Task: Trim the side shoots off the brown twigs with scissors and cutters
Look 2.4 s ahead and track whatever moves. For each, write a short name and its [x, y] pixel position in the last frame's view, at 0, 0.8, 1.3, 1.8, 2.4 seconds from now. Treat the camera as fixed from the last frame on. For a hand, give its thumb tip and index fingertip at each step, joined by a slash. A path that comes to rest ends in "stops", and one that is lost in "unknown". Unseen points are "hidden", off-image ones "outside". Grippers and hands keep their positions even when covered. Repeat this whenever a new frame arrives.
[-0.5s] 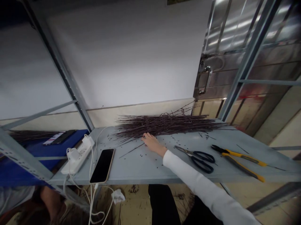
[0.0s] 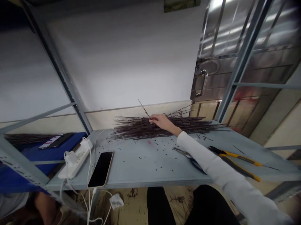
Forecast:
left hand: [94, 193]/[92, 181] [132, 152]/[134, 145] [127, 153]/[128, 145] [146, 143]/[144, 133] [147, 135]/[146, 129]
right hand: [150, 120]/[149, 122] [145, 141]/[142, 137] [146, 132]/[144, 128] unknown

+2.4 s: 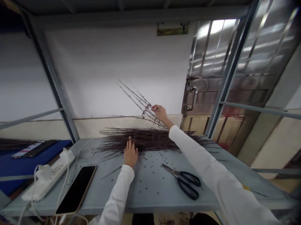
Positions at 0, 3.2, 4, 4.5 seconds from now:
brown branching twig sprig: [153, 116] [185, 117] [156, 141] [159, 148]
brown branching twig sprig: hidden [198, 125] [170, 146] [171, 153]
scalloped brown connector strip: hidden [175, 57] [149, 76] [161, 90]
left hand: [136, 148]/[135, 141] [173, 145]/[166, 140] [164, 143]/[163, 137] [164, 148]/[162, 139]
right hand: [150, 110]/[151, 107] [185, 62]/[186, 68] [185, 199]/[184, 205] [174, 204]/[171, 219]

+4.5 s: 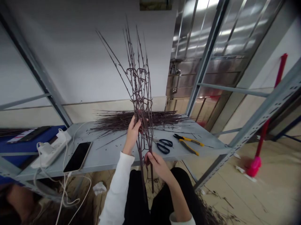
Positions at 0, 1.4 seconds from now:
brown branching twig sprig: [147, 122] [137, 118]

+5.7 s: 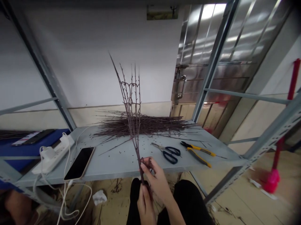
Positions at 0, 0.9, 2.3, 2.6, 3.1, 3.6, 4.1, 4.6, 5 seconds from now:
brown branching twig sprig: [135, 130] [135, 131] [127, 124] [123, 121] [108, 121] [129, 125] [141, 152] [141, 159] [140, 158]
scalloped brown connector strip: [130, 84] [116, 96] [109, 63] [113, 75] [88, 84] [131, 60] [156, 105] [151, 120] [147, 139]
right hand: [143, 164]/[141, 165] [155, 169]/[155, 172] [149, 175]/[149, 182] [156, 205]/[152, 213] [226, 196]/[226, 206] [231, 209]/[234, 208] [148, 165]/[145, 160] [151, 154]/[153, 146] [145, 147]/[145, 148]

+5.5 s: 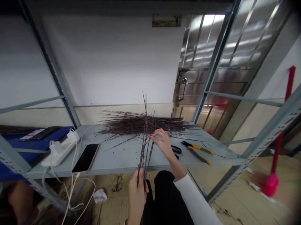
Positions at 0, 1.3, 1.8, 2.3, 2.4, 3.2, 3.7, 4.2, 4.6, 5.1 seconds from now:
brown branching twig sprig: [146, 150] hidden hidden [147, 153] [150, 149] [153, 151] [153, 158] [145, 164] [146, 160] [141, 165]
scalloped brown connector strip: [151, 136] [175, 102] [203, 131] hidden hidden hidden hidden hidden hidden hidden
right hand: [151, 135]/[152, 138] [182, 98]/[182, 101] [204, 113]/[210, 115] [237, 160]/[237, 156] [228, 161]/[224, 157] [153, 160]/[150, 158] [149, 165]/[148, 163] [153, 162]/[152, 164] [149, 162]/[150, 158] [143, 160]/[142, 160]

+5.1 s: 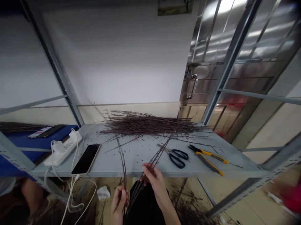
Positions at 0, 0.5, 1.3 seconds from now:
brown branching twig sprig: [141, 172] [142, 156] [149, 159]
right hand: [144, 167]/[143, 166] [140, 156]/[140, 159] [143, 177]/[140, 181]

